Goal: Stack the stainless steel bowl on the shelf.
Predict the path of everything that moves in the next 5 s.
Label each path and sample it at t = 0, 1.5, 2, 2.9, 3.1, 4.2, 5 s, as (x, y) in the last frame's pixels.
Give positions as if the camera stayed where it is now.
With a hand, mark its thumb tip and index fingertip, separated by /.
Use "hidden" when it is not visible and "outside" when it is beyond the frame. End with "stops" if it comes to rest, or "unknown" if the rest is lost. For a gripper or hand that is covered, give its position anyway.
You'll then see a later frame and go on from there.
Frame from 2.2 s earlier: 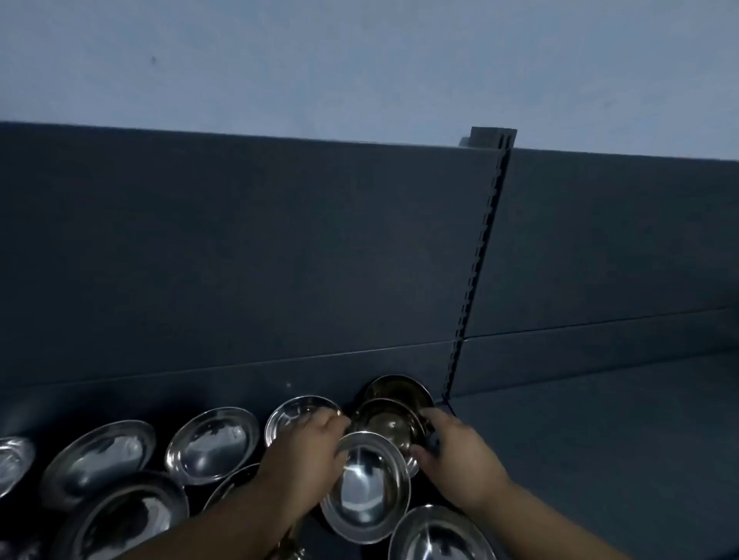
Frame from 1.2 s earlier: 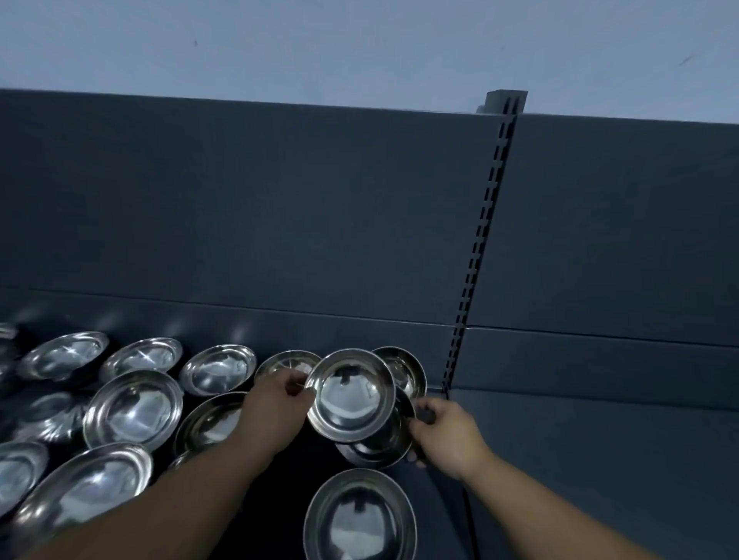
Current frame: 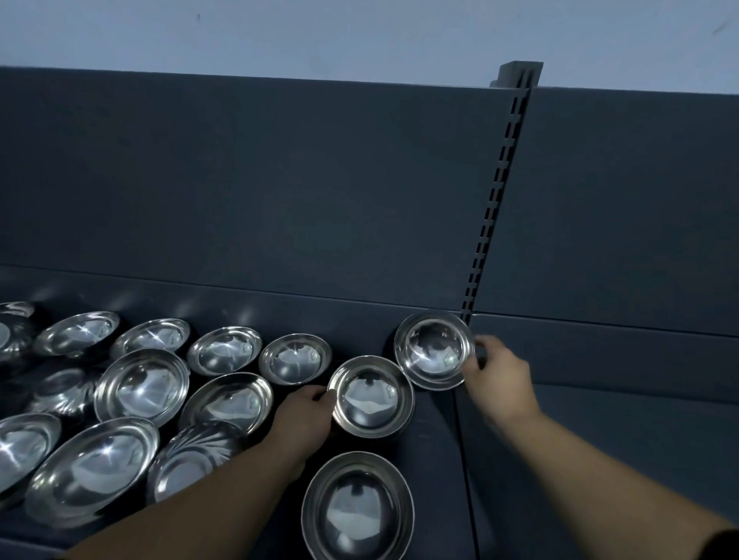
stainless steel bowl: (434, 350) (377, 369) (374, 393) hidden hidden hidden hidden
stainless steel bowl: (358, 509) (463, 436) (411, 366) (413, 359) stops
left hand: (337, 390)/(341, 395) (349, 376)/(348, 380) (349, 376)/(352, 379) (375, 364)/(373, 351) (375, 366)/(375, 356) (387, 380)/(362, 366) (76, 464)/(89, 407)
right hand: (471, 356)/(470, 340) (494, 424)/(491, 424) (452, 358)/(448, 364) (452, 355)/(442, 351) (453, 362)/(440, 367) (456, 384)/(450, 386) (155, 470)/(229, 406)

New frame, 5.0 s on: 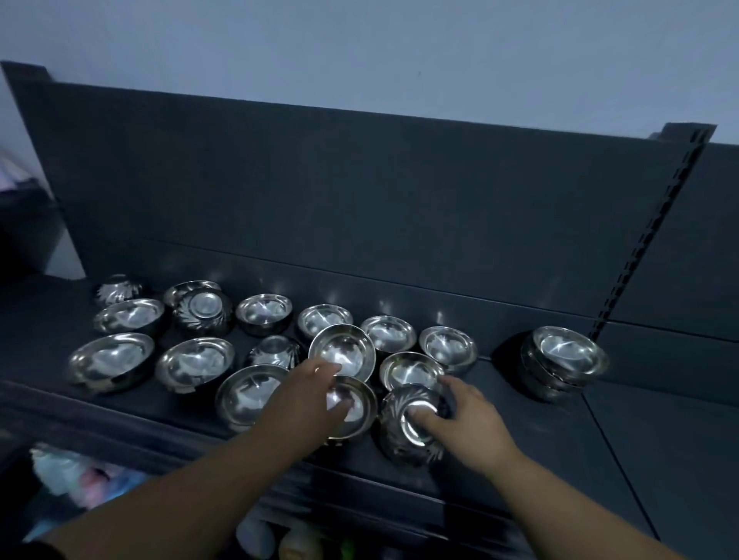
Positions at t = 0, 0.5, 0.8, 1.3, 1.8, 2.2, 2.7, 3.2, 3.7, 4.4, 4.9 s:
patterned stainless steel bowl: (412, 423) (402, 421) (413, 398) (360, 368) (323, 351) (378, 355) (482, 449) (515, 440) hidden hidden hidden
stainless steel bowl: (350, 408) (350, 408) (350, 408) (350, 408) (349, 417) (464, 390) (519, 414) (525, 404) (509, 396) (494, 409) hidden
stainless steel bowl: (412, 372) (412, 372) (412, 372) (412, 372) (412, 372) (412, 372) (412, 372) (412, 372) (412, 375) (472, 359) (484, 383)
left hand: (353, 396)/(344, 358) (339, 429)/(339, 389) (347, 409)/(347, 371) (326, 349)/(352, 320) (285, 351)/(296, 344) (353, 364)/(354, 342) (478, 429)/(469, 416) (508, 408)/(495, 400) (452, 399)/(442, 374) (478, 399)/(480, 393) (482, 411)/(470, 369)
right hand: (411, 407)/(438, 371) (386, 460)/(418, 378) (390, 432)/(437, 363) (355, 349)/(353, 364) (380, 425)/(377, 442) (496, 397)/(488, 413) (565, 421)/(557, 433) (563, 415)/(560, 427) (542, 401)/(543, 407) (523, 397)/(518, 404) (525, 387)/(518, 388)

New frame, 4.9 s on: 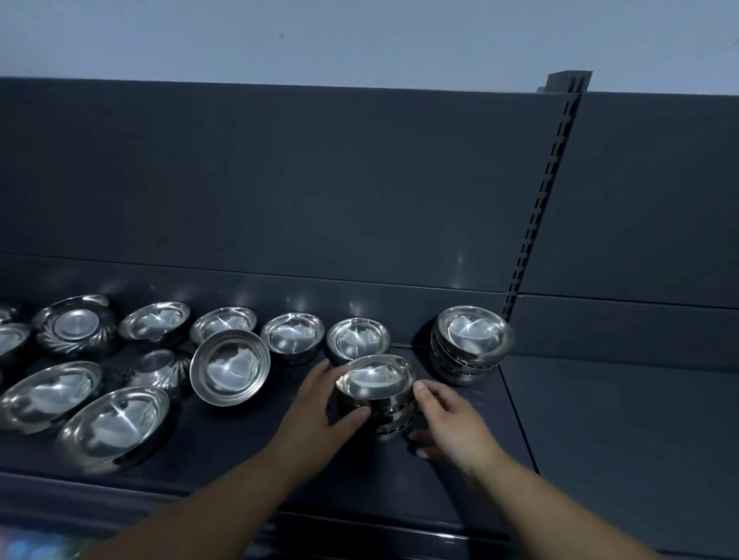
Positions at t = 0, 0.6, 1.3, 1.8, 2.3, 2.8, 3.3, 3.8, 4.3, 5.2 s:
stainless steel bowl: (375, 380) (320, 365) (330, 364) hidden hidden hidden hidden hidden hidden hidden
stainless steel bowl: (358, 339) (358, 339) (372, 296) (364, 351) (389, 353) (401, 356) stops
stainless steel bowl: (230, 367) (230, 367) (230, 367) (230, 367) (230, 367) (230, 367) (230, 367) (233, 367) (251, 370) (229, 385)
stainless steel bowl: (114, 426) (114, 426) (114, 426) (114, 426) (114, 426) (114, 426) (114, 426) (114, 429) (152, 429) (201, 421)
left hand: (368, 412)/(357, 367) (319, 384)/(305, 351) (321, 388)/(307, 356) (351, 365)/(330, 342) (375, 387)/(360, 350) (361, 409)/(341, 358) (156, 392)/(155, 346) (103, 410)/(123, 369) (125, 405)/(142, 397) (188, 379)/(201, 353)
right hand: (414, 380)/(410, 381) (384, 331)/(391, 357) (395, 309)/(394, 306) (398, 342)/(397, 350) (400, 416)/(426, 364) (397, 455)/(415, 435) (230, 415)/(265, 372) (215, 411)/(252, 364) (256, 391)/(259, 392) (262, 362)/(263, 378)

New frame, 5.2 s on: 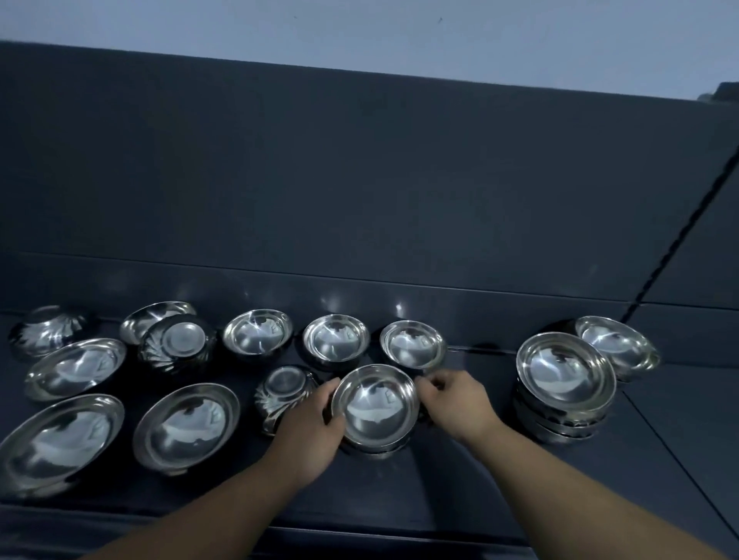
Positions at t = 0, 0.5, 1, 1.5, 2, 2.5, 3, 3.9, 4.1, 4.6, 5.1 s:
stainless steel bowl: (412, 345) (413, 346) (401, 329) (377, 389) (376, 389) (377, 393) hidden hidden hidden hidden hidden
patterned stainless steel bowl: (286, 395) (286, 395) (303, 391) (306, 403) (294, 363) (350, 357) (374, 380) (446, 392) (478, 398) (492, 396) (492, 396)
left hand: (348, 403)/(347, 372) (341, 399)/(340, 372) (318, 415)/(298, 360) (326, 439)/(311, 363) (309, 401)/(295, 324) (355, 343)/(366, 342) (345, 382)/(356, 369) (414, 414)/(415, 391) (450, 422)/(448, 402) (466, 465)/(440, 425) (218, 531)/(205, 467)
right hand: (417, 381)/(416, 398) (426, 362)/(420, 372) (433, 338)/(427, 342) (408, 373)/(416, 382) (404, 356)/(419, 356) (379, 335)/(377, 304) (413, 356)/(412, 359) (450, 452)/(486, 409) (492, 458)/(517, 415) (515, 500)/(523, 468) (305, 518)/(330, 471)

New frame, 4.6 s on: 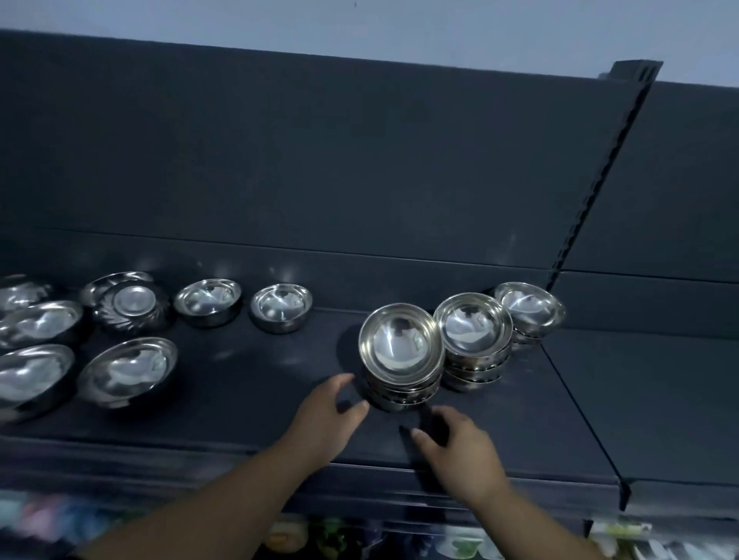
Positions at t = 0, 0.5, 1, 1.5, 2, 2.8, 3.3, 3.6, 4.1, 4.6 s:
stainless steel bowl: (281, 306) (281, 306) (281, 306) (281, 306) (281, 306) (280, 303) (282, 303) (239, 281) (191, 321) (166, 325)
stainless steel bowl: (128, 371) (128, 371) (128, 371) (165, 370) (194, 324) (191, 339) (186, 334) (194, 334) hidden hidden
stainless steel bowl: (31, 379) (31, 379) (31, 379) (51, 372) (160, 357) (185, 371) (185, 364) hidden hidden hidden
left hand: (368, 399)/(355, 370) (140, 445)/(136, 398) outside (12, 383)/(15, 362) (124, 332)/(137, 335) (151, 337)/(160, 325) (169, 352)/(167, 322) (179, 356)/(178, 321) (165, 360)/(165, 316) (150, 360)/(134, 308)
right hand: (412, 430)/(429, 408) (218, 437)/(250, 406) (78, 393)/(144, 357) (176, 362)/(194, 356) (215, 310)/(215, 308) (265, 310)/(261, 332) (277, 317)/(280, 323) (251, 283)/(245, 297) (207, 300)/(224, 325) (201, 300)/(206, 328)

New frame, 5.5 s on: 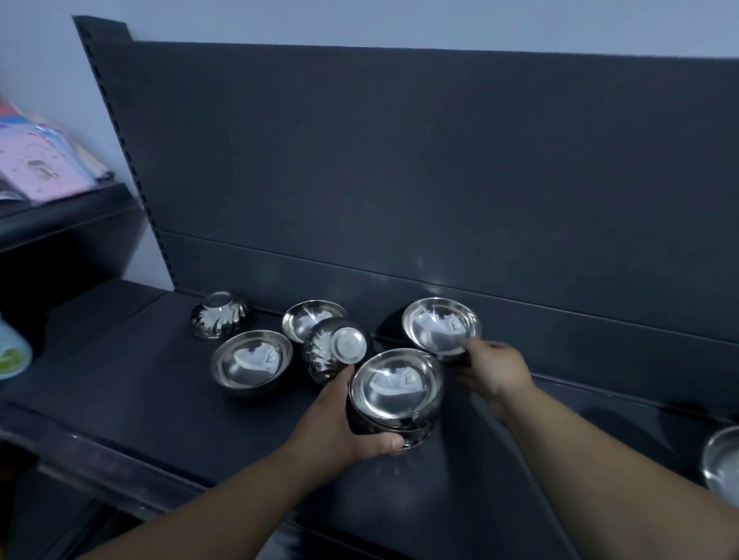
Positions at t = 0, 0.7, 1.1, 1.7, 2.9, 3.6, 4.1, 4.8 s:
stainless steel bowl: (441, 327) (406, 371) (408, 374) (405, 379) (575, 407) (597, 373) stops
left hand: (407, 446)/(387, 370) (411, 447)/(390, 380) (411, 451)/(382, 376) (403, 457)/(373, 370) (533, 476)/(529, 383) (558, 432)/(537, 355) (388, 433)/(383, 368) (226, 364)/(220, 343)
right hand: (455, 340)/(460, 345) (439, 360)/(445, 375) (444, 379)/(447, 394) (449, 369)/(446, 395) (566, 508)/(630, 445) (587, 452)/(640, 412) (430, 441)/(472, 421) (300, 369)/(342, 328)

